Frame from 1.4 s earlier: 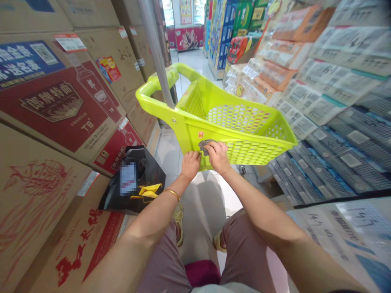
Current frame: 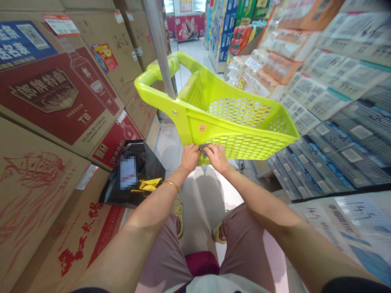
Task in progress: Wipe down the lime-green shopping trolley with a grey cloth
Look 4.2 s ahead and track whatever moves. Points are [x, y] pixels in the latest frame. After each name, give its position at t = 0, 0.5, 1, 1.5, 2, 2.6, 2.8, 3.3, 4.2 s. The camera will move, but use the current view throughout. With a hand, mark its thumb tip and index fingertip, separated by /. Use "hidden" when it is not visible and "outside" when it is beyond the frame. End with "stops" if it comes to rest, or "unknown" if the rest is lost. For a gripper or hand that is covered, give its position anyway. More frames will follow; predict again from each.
grey cloth: [204, 149] [204, 153] [205, 148] [204, 153] [203, 150] [209, 142] [209, 141] [211, 136] [211, 137]
left hand: [201, 152]/[199, 156] [201, 151]/[200, 152] [200, 151]/[198, 155] [200, 150]/[199, 152] [199, 150]/[197, 154] [198, 149]/[197, 150] [203, 150]/[202, 149] [207, 145]/[207, 146] [201, 145]/[202, 146]
right hand: [207, 153]/[202, 149] [206, 157]/[202, 154] [206, 152]/[202, 149] [206, 155]/[202, 152] [204, 154]/[200, 151] [213, 144]/[208, 141] stops

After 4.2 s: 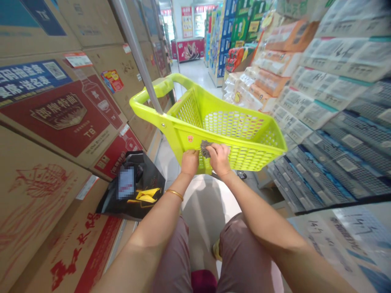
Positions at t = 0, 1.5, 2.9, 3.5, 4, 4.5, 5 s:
grey cloth: [205, 148] [203, 162] [203, 150] [203, 163] [216, 151] [223, 148] [215, 155]
left hand: [196, 155]/[198, 156] [197, 154]/[199, 151] [196, 155]/[198, 156] [196, 155]/[198, 153] [208, 158]/[208, 157] [215, 155]/[215, 155] [210, 155]/[211, 157]
right hand: [209, 153]/[203, 149] [204, 168]/[200, 165] [207, 152]/[202, 148] [206, 165]/[201, 162] [224, 156]/[217, 149] [228, 153]/[222, 146] [218, 159]/[213, 155]

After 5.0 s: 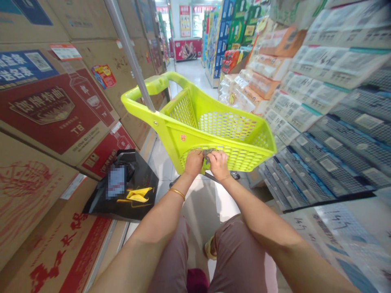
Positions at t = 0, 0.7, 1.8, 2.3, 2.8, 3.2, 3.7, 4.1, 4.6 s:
grey cloth: [207, 155] [201, 146] [204, 146] [203, 162] [206, 147] [205, 160] [208, 154] [209, 153] [210, 150]
right hand: [211, 159]/[205, 155] [206, 149]/[201, 145] [209, 149]/[204, 144] [205, 167]/[201, 164] [211, 151]/[206, 145] [209, 164]/[204, 161] [215, 159]/[208, 154] [215, 158]/[209, 152] [216, 154]/[209, 149]

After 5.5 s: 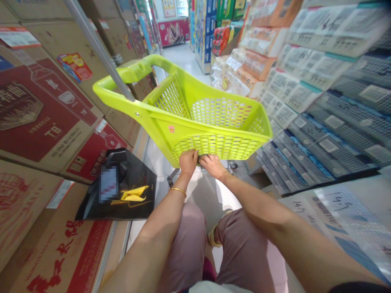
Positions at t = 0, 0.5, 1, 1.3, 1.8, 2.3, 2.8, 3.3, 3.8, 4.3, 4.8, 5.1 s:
grey cloth: [202, 159] [198, 145] [200, 157] [200, 160] [199, 148] [201, 161] [198, 144] [198, 154] [199, 138] [200, 155] [202, 145] [207, 138]
left hand: [197, 151]/[195, 155] [197, 152]/[195, 156] [196, 152]/[195, 154] [197, 151]/[195, 154] [196, 153]/[195, 156] [196, 152]/[195, 154] [196, 153]/[195, 154] [194, 155]/[194, 157] [196, 152]/[195, 153] [193, 154]/[194, 154] [197, 150]/[196, 146] [205, 145]/[203, 148]
right hand: [202, 163]/[199, 161] [202, 148]/[197, 144] [202, 161]/[199, 159] [202, 161]/[199, 159] [202, 151]/[197, 147] [203, 165]/[200, 163] [203, 147]/[197, 143] [202, 159]/[198, 156] [205, 141]/[200, 137] [203, 158]/[199, 156] [209, 149]/[203, 145] [215, 144]/[207, 139]

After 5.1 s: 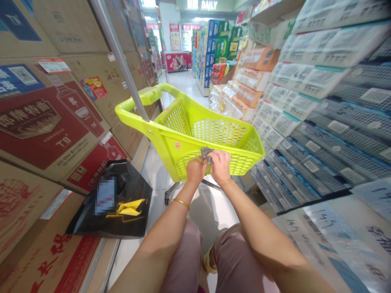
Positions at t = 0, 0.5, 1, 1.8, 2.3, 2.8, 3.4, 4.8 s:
grey cloth: [206, 155] [206, 160] [202, 161] [202, 169] [202, 154] [202, 170] [202, 155] [205, 156]
left hand: [204, 161]/[202, 163] [200, 160]/[201, 163] [197, 160]/[197, 165] [197, 160]/[196, 164] [196, 161]/[197, 165] [198, 160]/[197, 162] [196, 161]/[197, 164] [202, 164]/[201, 166]
right hand: [214, 160]/[206, 156] [210, 163]/[205, 160] [205, 162]/[200, 158] [205, 173]/[201, 169] [207, 155]/[201, 152] [205, 173]/[202, 170] [206, 159]/[201, 156] [212, 161]/[206, 156]

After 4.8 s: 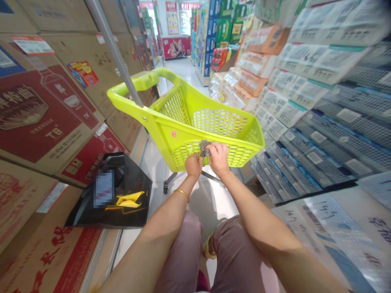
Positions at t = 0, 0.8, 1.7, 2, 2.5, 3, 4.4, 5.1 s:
grey cloth: [205, 148] [202, 167] [202, 167] [202, 159] [202, 159] [203, 155] [209, 149] [219, 144]
left hand: [201, 156]/[200, 158] [199, 155]/[198, 157] [199, 155]/[197, 156] [198, 156]/[197, 157] [198, 156]/[197, 156] [198, 156]/[197, 157] [200, 156]/[197, 154] [209, 149]/[208, 152]
right hand: [212, 153]/[205, 148] [204, 169]/[202, 168] [204, 170]/[202, 168] [205, 160]/[202, 157] [204, 163]/[202, 161] [206, 158]/[202, 155] [216, 153]/[209, 148] [226, 151]/[220, 145]

